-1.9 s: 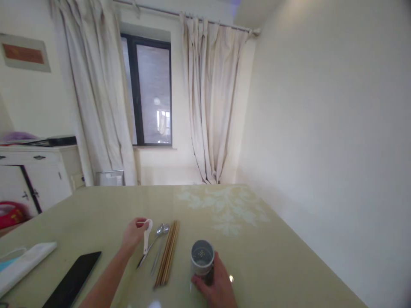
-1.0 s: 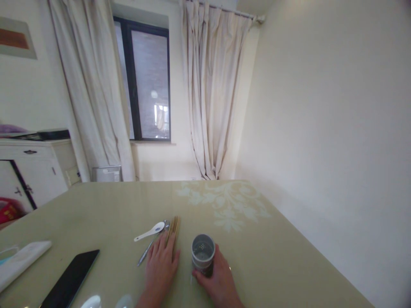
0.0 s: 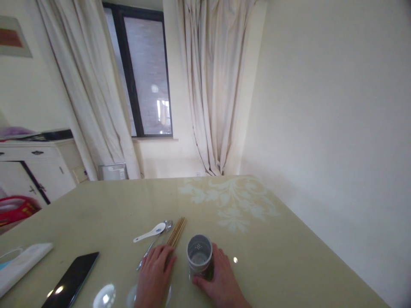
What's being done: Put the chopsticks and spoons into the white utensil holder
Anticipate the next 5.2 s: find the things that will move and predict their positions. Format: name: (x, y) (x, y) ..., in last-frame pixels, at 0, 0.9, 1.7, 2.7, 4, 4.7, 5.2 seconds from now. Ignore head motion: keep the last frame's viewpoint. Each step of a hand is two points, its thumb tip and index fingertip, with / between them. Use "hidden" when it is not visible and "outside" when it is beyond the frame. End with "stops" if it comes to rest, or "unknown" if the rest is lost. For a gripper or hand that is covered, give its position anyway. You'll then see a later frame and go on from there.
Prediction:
white utensil holder: (200, 258) (196, 262) (197, 244) stops
wooden chopstick: hidden hidden (192, 244) (195, 235) (192, 219) stops
left hand: (171, 255)/(174, 253) (171, 252)/(171, 257) (169, 260)/(173, 248) (167, 253)/(168, 259) (171, 257)/(170, 266) (176, 222)/(175, 228) (169, 243)/(171, 241)
right hand: (196, 281)/(201, 248) (187, 290)/(198, 253) (219, 227)/(211, 228) (194, 230)/(194, 234) (199, 214)/(198, 215) (212, 198)/(205, 195) (207, 199)/(203, 196)

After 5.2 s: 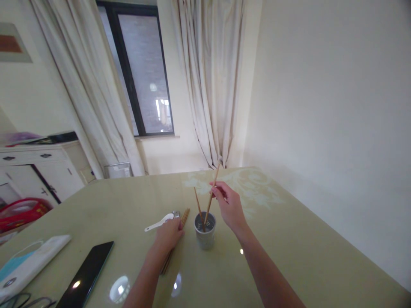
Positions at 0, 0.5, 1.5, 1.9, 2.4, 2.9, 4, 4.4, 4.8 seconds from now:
wooden chopstick: (212, 193) (204, 204) (200, 207) (200, 207) (200, 207) (200, 207) (200, 207) (200, 207) hidden
wooden chopstick: hidden hidden (205, 196) (210, 202) (202, 207) (202, 207) (202, 207) (202, 207) hidden
wooden chopstick: hidden hidden hidden hidden (179, 245) (183, 238) (207, 206) (205, 205) hidden
left hand: (178, 232)/(180, 231) (179, 231)/(181, 230) (199, 201)/(200, 204) (177, 222)/(180, 225) (179, 229)/(181, 227) (182, 226)/(184, 224) (176, 228)/(178, 228) (177, 228)/(178, 229) (189, 209)/(187, 214)
right hand: (212, 188)/(208, 186) (204, 200)/(203, 209) (207, 189)/(204, 193) (210, 191)/(205, 191) (205, 200)/(200, 200) (205, 197)/(202, 198) (207, 202)/(204, 208) (206, 204)/(202, 202) (198, 199)/(194, 200)

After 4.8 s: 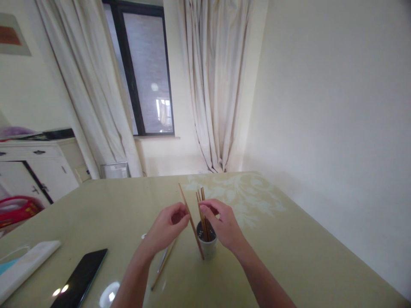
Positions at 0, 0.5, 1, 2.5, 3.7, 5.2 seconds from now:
white ceramic spoon: (144, 236) (144, 236) (144, 236) (144, 236) (144, 236) (216, 210)
round metal spoon: (176, 220) (176, 220) (176, 220) (170, 238) (204, 215) (210, 210)
wooden chopstick: (191, 221) (210, 219) (227, 206) (209, 211) hidden hidden
wooden chopstick: (164, 261) hidden hidden (222, 205) hidden hidden
left hand: (191, 216)/(189, 221) (206, 213)/(204, 217) (175, 230)/(176, 232) (171, 227)/(171, 229) (205, 213)/(202, 217) (188, 210)/(184, 219)
right hand: (201, 206)/(197, 206) (204, 207)/(201, 206) (228, 191)/(224, 188) (234, 189)/(227, 186) (209, 200)/(206, 202) (219, 199)/(217, 203)

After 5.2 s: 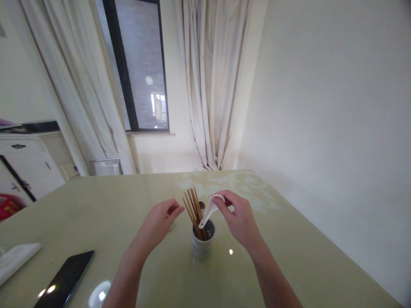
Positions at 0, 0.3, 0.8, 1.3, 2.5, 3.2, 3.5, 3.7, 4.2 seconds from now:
white utensil holder: (203, 240) (203, 240) (203, 240) (203, 240) (203, 240) (207, 240) (208, 239) (208, 241) (228, 223)
white ceramic spoon: (211, 210) (202, 225) (208, 233) stops
oval metal spoon: hidden (165, 227) (170, 228) (212, 206) (192, 230) (196, 226) stops
left hand: (181, 209)/(178, 218) (166, 229)/(165, 226) (179, 207)/(174, 211) (202, 221)/(202, 218) (184, 209)/(182, 218) (184, 238)/(189, 228) (192, 238)/(199, 229) (192, 235)/(198, 228) (196, 237)/(197, 239)
right hand: (214, 198)/(211, 202) (200, 213)/(200, 218) (200, 209)/(196, 212) (227, 192)/(220, 193) (196, 216)/(191, 211) (200, 256)/(211, 222) (202, 250)/(211, 224) (201, 250)/(211, 227) (222, 228)/(230, 215)

